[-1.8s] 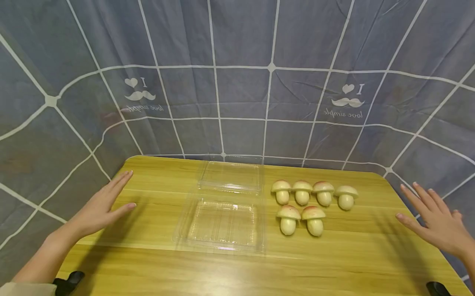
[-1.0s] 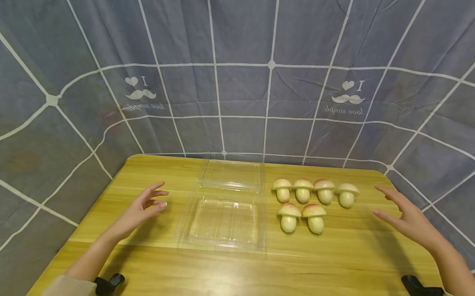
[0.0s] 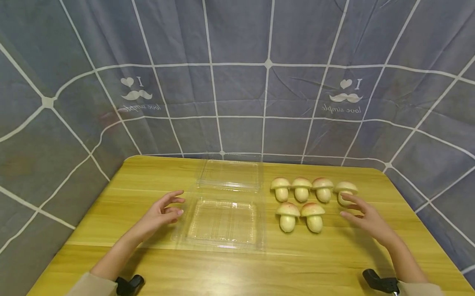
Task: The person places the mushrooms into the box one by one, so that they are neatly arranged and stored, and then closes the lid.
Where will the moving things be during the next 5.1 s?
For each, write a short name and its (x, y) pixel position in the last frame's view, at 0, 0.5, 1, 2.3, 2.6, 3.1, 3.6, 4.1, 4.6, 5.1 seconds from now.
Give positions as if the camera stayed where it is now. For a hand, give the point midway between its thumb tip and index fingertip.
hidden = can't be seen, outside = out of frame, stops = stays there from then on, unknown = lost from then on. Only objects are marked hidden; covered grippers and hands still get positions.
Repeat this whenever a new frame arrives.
cream mushroom with reddish cap: (313, 216) (313, 216) (313, 216) (312, 217) (312, 216) (314, 215) (316, 211) (315, 206) (311, 203) (306, 200)
right hand: (340, 204) (327, 207) (319, 209) (312, 211) (313, 211) (315, 210) (318, 206) (318, 201) (314, 198) (308, 194)

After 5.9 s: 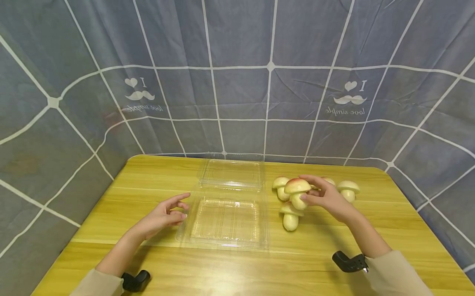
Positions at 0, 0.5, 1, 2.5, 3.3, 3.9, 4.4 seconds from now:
cream mushroom with reddish cap: (298, 192) (284, 189) (273, 186) (226, 188) (212, 195) (208, 199) (207, 201)
right hand: (299, 187) (285, 183) (272, 181) (224, 185) (208, 191) (203, 195) (201, 199)

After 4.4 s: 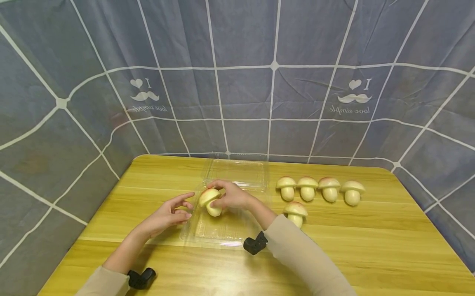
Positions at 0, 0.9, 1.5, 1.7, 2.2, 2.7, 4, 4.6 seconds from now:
right hand: (205, 198) (205, 203) (206, 201) (206, 201) (206, 200) (209, 200) (239, 195) (266, 193)

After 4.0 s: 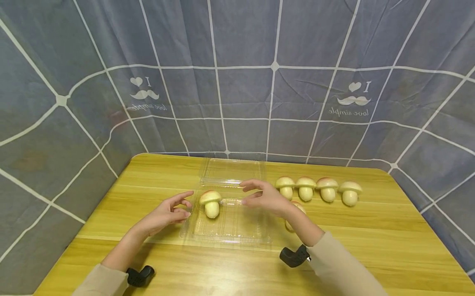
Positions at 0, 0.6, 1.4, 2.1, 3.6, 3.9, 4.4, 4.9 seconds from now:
right hand: (238, 194) (264, 193) (299, 202) (303, 209) (290, 211) (291, 210) (291, 209) (291, 206)

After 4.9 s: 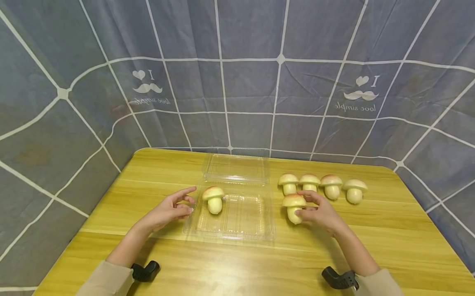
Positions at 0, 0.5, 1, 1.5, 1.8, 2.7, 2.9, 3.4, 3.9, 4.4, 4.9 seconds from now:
cream mushroom with reddish cap: (295, 208) (292, 202) (280, 198) (264, 194) (252, 195) (236, 200) stops
right hand: (295, 203) (292, 198) (281, 193) (264, 190) (251, 191) (234, 196) stops

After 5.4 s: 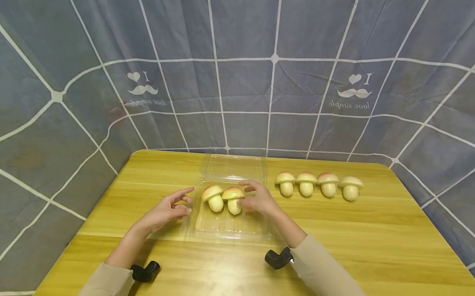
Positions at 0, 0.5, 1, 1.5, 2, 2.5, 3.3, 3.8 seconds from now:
right hand: (235, 194) (240, 193) (259, 187) (275, 186) (288, 187) (306, 188) (340, 191) (351, 193)

